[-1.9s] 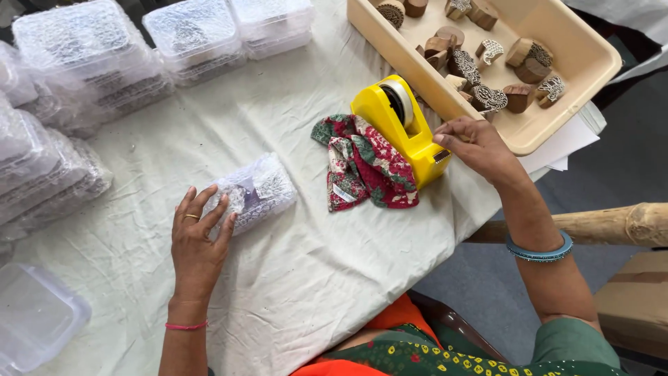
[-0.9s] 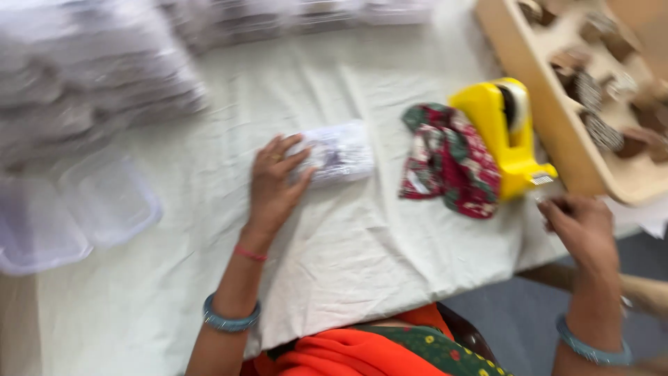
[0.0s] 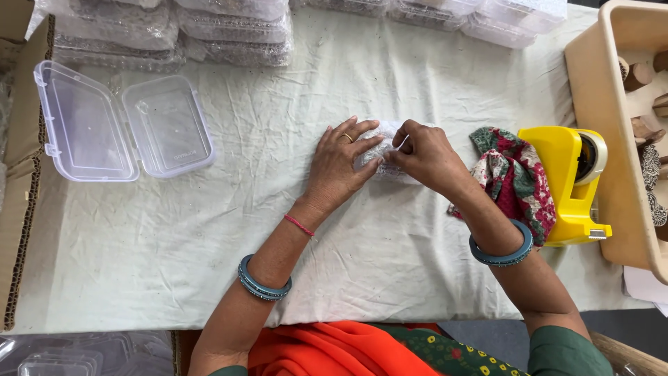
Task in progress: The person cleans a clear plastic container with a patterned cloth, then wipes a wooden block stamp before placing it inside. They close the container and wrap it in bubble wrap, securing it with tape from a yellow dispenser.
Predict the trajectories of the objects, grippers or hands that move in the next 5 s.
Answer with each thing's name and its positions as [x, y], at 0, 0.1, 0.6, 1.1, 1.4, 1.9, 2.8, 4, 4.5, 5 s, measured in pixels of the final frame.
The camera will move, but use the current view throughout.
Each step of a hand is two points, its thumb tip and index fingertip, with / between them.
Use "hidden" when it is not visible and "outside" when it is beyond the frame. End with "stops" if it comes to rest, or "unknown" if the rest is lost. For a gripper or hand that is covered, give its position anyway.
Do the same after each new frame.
bubble-wrapped plastic container: [382, 153] [383, 151] [395, 147] stops
left hand: [380, 163]/[383, 141] [382, 161]/[383, 140] [377, 159]/[382, 146] [372, 164]/[369, 126] [374, 164]/[367, 126] [374, 164]/[368, 131] [380, 164]/[365, 122] [381, 163]/[372, 127] [378, 162]/[373, 133] [378, 162]/[373, 132]
right hand: [388, 155]/[398, 146] [388, 156]/[402, 147] [422, 170]/[457, 118] [631, 223]/[628, 216] [602, 217]/[595, 214] [608, 243]/[602, 244] [419, 149]/[420, 151] [632, 188]/[634, 183] [436, 190]/[442, 152] [408, 163]/[413, 131]

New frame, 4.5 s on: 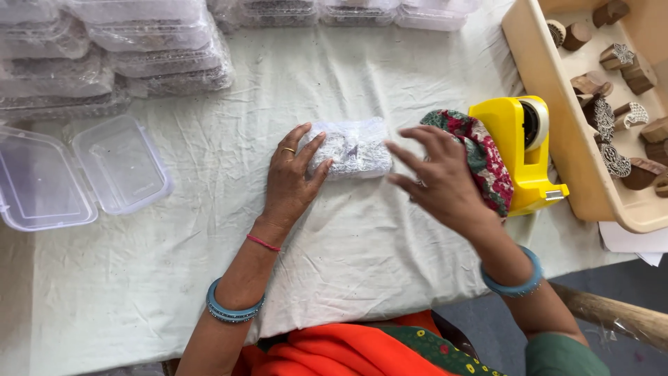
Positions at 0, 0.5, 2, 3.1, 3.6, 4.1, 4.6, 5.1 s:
bubble-wrapped plastic container: [350, 148] [348, 149] [356, 149] [353, 153] [353, 159] [355, 158] [352, 154] [347, 133]
left hand: [332, 162]/[323, 136] [332, 162]/[323, 135] [341, 183]/[316, 126] [350, 189]/[327, 137] [346, 188]/[327, 136] [346, 187]/[328, 140] [343, 173]/[312, 123] [286, 149]/[284, 121]
right hand: [388, 181]/[387, 144] [360, 159]/[359, 128] [570, 172]/[565, 174] [532, 202]/[531, 191] [339, 133]/[349, 132] [343, 145]/[371, 115] [414, 111]/[416, 103] [386, 149]/[387, 117]

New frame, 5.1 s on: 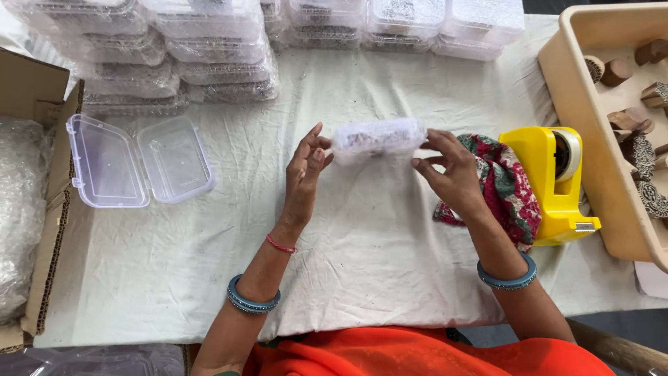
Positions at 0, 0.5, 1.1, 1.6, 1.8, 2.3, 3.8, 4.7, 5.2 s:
bubble-wrapped plastic container: [378, 141] [358, 155] [358, 155] [360, 155] [363, 156] [360, 158] [349, 162] outside outside
left hand: [320, 150]/[322, 126] [302, 133]/[308, 112] [323, 136]/[314, 109] [327, 148]/[318, 125] [339, 156]/[322, 124] [294, 137]/[301, 119] [333, 149]/[323, 125] [328, 151]/[330, 139] [330, 153]/[335, 142]
right hand: [413, 160]/[418, 131] [408, 147]/[411, 119] [428, 122]/[422, 104] [395, 155]/[392, 150] [398, 155]/[398, 149] [374, 196]/[390, 126] [363, 199]/[354, 132] outside [344, 2]/outside

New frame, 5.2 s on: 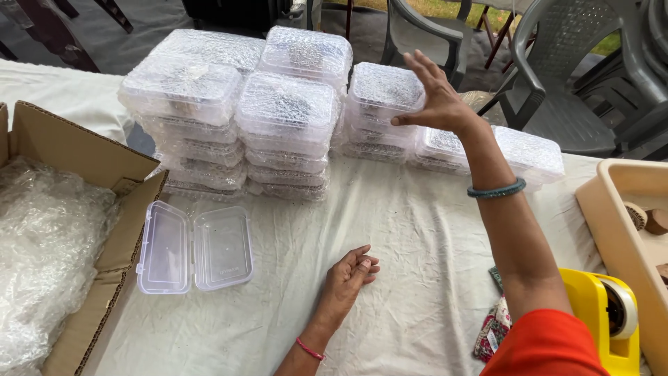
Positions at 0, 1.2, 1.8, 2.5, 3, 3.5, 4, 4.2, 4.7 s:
clear hinged plastic container: [192, 248] [192, 248] [192, 248] [242, 257] [424, 244] [425, 263] [449, 275] [425, 259] [422, 257]
red and green patterned cloth: [496, 324] [496, 324] [529, 320] [515, 322] [440, 314] [451, 311] [446, 325] [435, 333] [437, 324]
left hand: [366, 259]/[371, 246] [364, 252]/[368, 242] [286, 275]/[275, 253] [208, 274]/[209, 265] [397, 247]/[404, 243] [402, 253]/[415, 258] [423, 268]/[432, 259] [397, 252]/[414, 250] [394, 250]/[410, 256]
right hand: [393, 130]/[404, 60] [448, 156]/[457, 119] [489, 361]/[478, 322] [530, 342]/[528, 293] [414, 298]/[420, 273] [438, 282]/[442, 272] [422, 293]/[425, 277] [406, 321]/[397, 303] [401, 319]/[396, 303]

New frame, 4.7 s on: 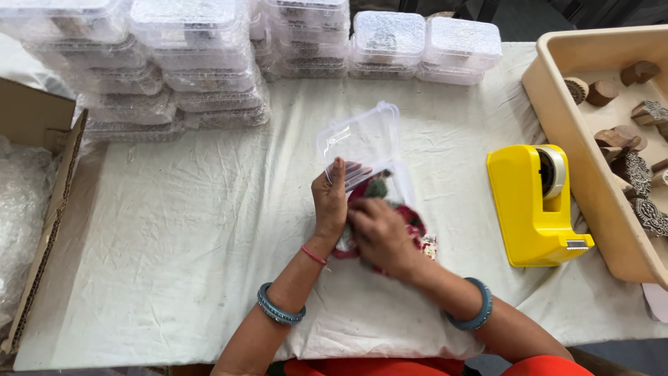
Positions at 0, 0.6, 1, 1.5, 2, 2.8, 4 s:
clear hinged plastic container: [367, 165] [387, 196] [393, 201] [383, 201] [338, 158] [388, 172] [358, 169]
red and green patterned cloth: [386, 221] [391, 203] [399, 206] [396, 214] [444, 185] [406, 223] [388, 236]
left hand: [337, 160]/[357, 167] [353, 173]/[374, 190] [361, 178]/[373, 202] [345, 164]/[367, 184] [292, 152]/[320, 158] [364, 178]/[368, 174] [338, 162]/[350, 166]
right hand: [355, 225]/[348, 210] [386, 178]/[382, 161] [388, 178]/[383, 163] [377, 201]/[369, 194] [468, 157]/[465, 142] [377, 186]/[386, 174] [377, 206]/[372, 185]

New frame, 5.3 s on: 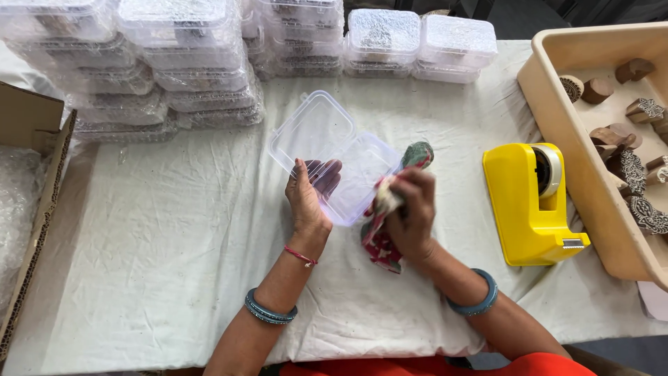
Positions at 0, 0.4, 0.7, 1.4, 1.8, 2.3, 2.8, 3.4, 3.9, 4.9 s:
clear hinged plastic container: [336, 159] [351, 168] [403, 216] [356, 160] [318, 142] [363, 156] [351, 148] [359, 213] [364, 236] [358, 226]
red and green patterned cloth: [391, 209] [421, 200] [394, 219] [417, 200] [400, 208] [369, 232] [362, 235] [461, 172] [355, 196] [407, 197]
left hand: [296, 161]/[312, 165] [310, 162]/[321, 165] [371, 182]/[379, 162] [325, 154]/[332, 142] [286, 151]/[295, 140] [337, 168]/[332, 144] [325, 161]/[325, 139] [347, 183]/[356, 177] [362, 193]/[362, 166] [360, 199]/[358, 182]
right hand: [388, 196]/[391, 180] [409, 184]/[421, 161] [392, 209]/[377, 196] [422, 171]/[407, 158] [400, 195]/[410, 172] [374, 219]/[375, 205] [363, 227]/[364, 216] [490, 156]/[492, 145] [364, 202]/[358, 174] [406, 204]/[401, 171]

